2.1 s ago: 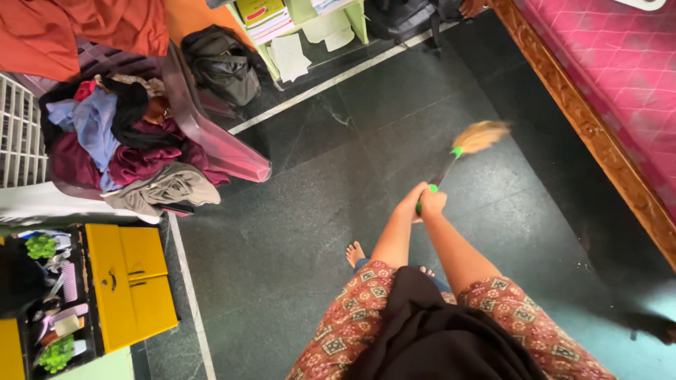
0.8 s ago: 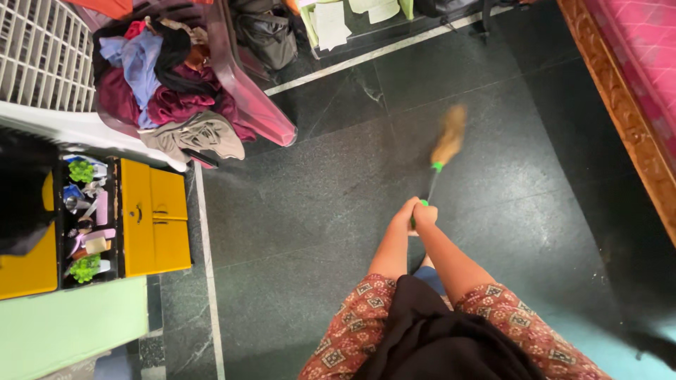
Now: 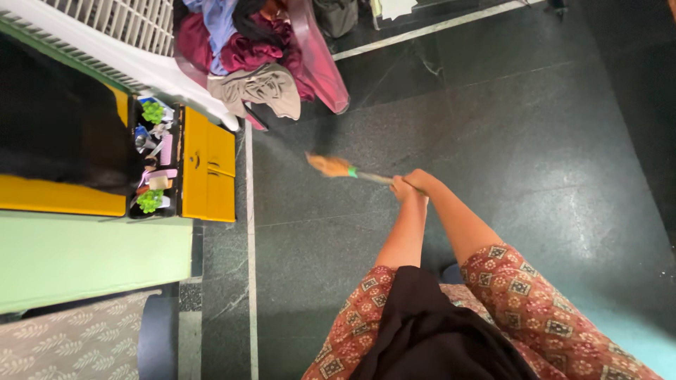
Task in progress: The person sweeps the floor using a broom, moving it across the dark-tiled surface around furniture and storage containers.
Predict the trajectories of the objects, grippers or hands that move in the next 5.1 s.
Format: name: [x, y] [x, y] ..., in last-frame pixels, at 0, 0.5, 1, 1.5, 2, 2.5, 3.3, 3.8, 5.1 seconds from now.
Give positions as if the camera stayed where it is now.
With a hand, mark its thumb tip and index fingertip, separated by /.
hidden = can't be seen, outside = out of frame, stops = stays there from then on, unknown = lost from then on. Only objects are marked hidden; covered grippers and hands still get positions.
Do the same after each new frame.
grass broom with green-trimmed handle: [353, 172] [450, 180] [563, 134] [410, 156] [496, 134] [556, 58] [503, 67] outside outside
left hand: [406, 168]/[409, 170] [472, 209]/[471, 217] [531, 192]/[544, 202] [477, 173]/[480, 174] [530, 173]/[511, 169] [532, 111]/[542, 120] [543, 84]/[541, 88] [630, 72]/[627, 85] [596, 132]/[577, 130]
right hand: [399, 176]/[401, 181] [458, 211]/[448, 215] [530, 204]/[527, 210] [460, 182]/[467, 188] [521, 179]/[513, 183] [529, 120]/[528, 131] [532, 95]/[531, 110] [614, 84]/[602, 89] [613, 181]/[602, 188]

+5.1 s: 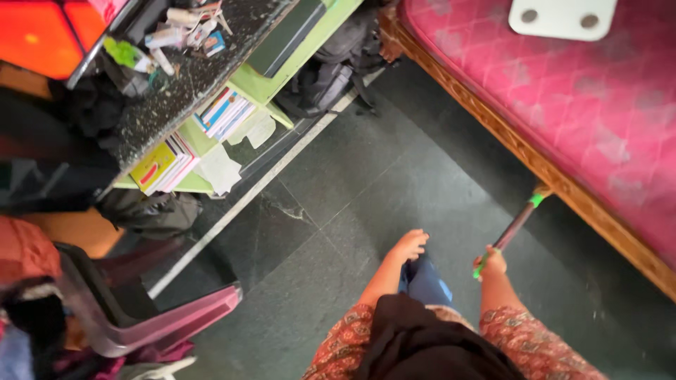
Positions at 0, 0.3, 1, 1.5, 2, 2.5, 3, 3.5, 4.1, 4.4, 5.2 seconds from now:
grass broom with green-trimmed handle: [537, 199] [535, 259] [355, 322] [460, 376] [377, 326] outside outside outside outside outside outside
left hand: [432, 234]/[425, 228] [423, 274]/[417, 264] outside/[372, 371] outside [388, 369]/[392, 368] outside outside outside outside outside outside
right hand: [489, 241]/[487, 250] [481, 308]/[487, 324] outside outside outside outside outside outside outside outside outside

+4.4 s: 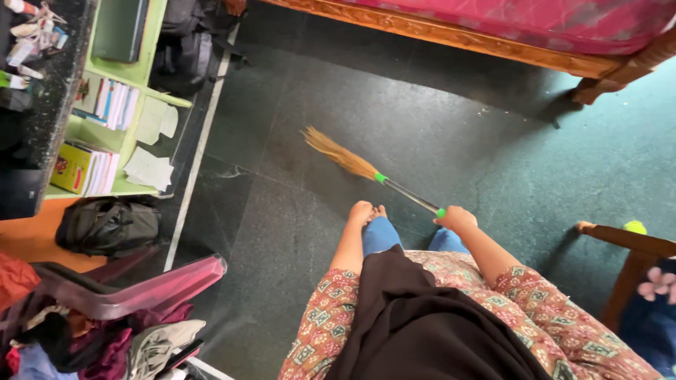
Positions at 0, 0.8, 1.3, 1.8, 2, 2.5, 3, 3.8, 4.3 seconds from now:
grass broom with green-trimmed handle: [380, 178] [490, 116] [317, 160] [321, 154] [370, 110] [365, 89] [315, 228] [397, 108] [297, 251]
left hand: [374, 202]/[376, 209] [391, 172]/[391, 172] [356, 173]/[359, 171] [335, 153]/[344, 153] [329, 159]/[335, 158] [330, 186]/[334, 186] [337, 206]/[340, 207] [355, 247]/[359, 253] [349, 317]/[355, 321]
right hand: [433, 220]/[447, 218] [505, 195]/[516, 209] [380, 179]/[383, 167] [359, 165]/[372, 164] [398, 136]/[402, 140] [401, 146]/[419, 149] [363, 214]/[366, 203] [407, 141]/[419, 141] [362, 274]/[373, 267]

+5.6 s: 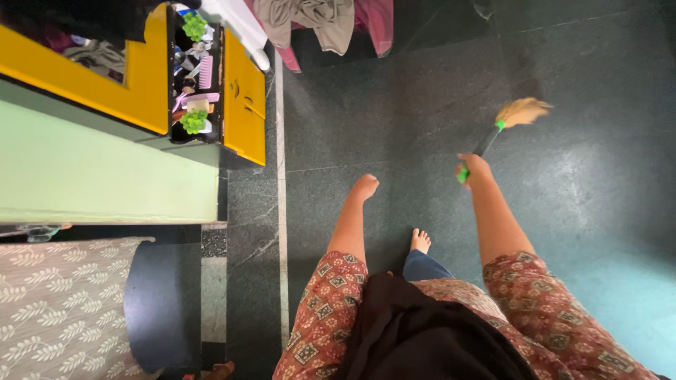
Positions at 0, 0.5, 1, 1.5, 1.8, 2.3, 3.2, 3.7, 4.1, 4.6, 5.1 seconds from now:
grass broom with green-trimmed handle: [500, 125] [354, 118] [369, 153] [519, 71] [536, 72] [364, 53] outside outside outside outside [479, 26]
left hand: [381, 179]/[379, 186] [361, 151]/[370, 152] [364, 163]/[364, 167] [388, 104]/[388, 109] [390, 102]/[391, 107] [378, 79]/[382, 86] outside outside outside/[471, 8] outside/[465, 9] [470, 59]/[458, 67]
right hand: [458, 152]/[463, 159] [356, 152]/[359, 157] [393, 178]/[397, 181] [488, 105]/[492, 111] [478, 69]/[479, 74] [388, 83]/[391, 88] outside outside [455, 13]/[449, 19] [456, 4]/[454, 12] [454, 46]/[449, 51]

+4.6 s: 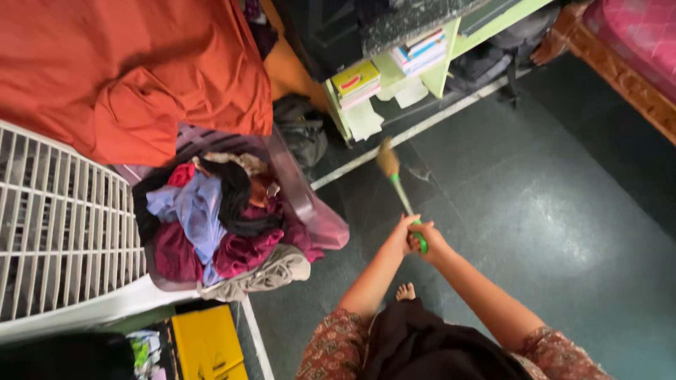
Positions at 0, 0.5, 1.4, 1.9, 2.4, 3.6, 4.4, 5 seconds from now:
grass broom with green-trimmed handle: [395, 178] [438, 219] [401, 282] [466, 272] [339, 324] [562, 287] [394, 287] [524, 218]
left hand: [418, 211]/[419, 220] [446, 244]/[438, 255] [438, 308]/[424, 304] [465, 311]/[464, 310] [378, 322]/[386, 325] [435, 325]/[441, 325] [426, 285]/[433, 296] [439, 242]/[441, 244]
right hand: [409, 221]/[411, 226] [425, 245]/[423, 251] [428, 317]/[428, 329] [449, 318]/[445, 322] [391, 368]/[396, 375] [554, 332]/[557, 345] [441, 318]/[447, 318] [545, 259]/[549, 268]

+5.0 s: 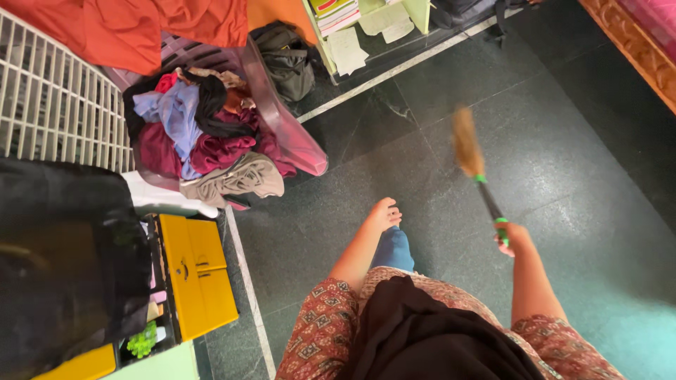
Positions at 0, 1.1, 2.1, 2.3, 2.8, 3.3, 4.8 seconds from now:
grass broom with green-trimmed handle: [480, 179] [352, 150] [478, 164] [382, 167] [389, 211] [510, 213] [466, 247]
left hand: [395, 196]/[398, 199] [360, 181]/[359, 185] [377, 204]/[379, 205] [378, 215]/[383, 216] [379, 229]/[383, 235] [361, 212]/[367, 214] [373, 268]/[375, 269]
right hand: [491, 220]/[492, 229] [381, 193]/[386, 197] [453, 225]/[461, 236] [401, 226]/[410, 232] [411, 255]/[417, 263] [479, 224]/[482, 228] [467, 282]/[472, 291]

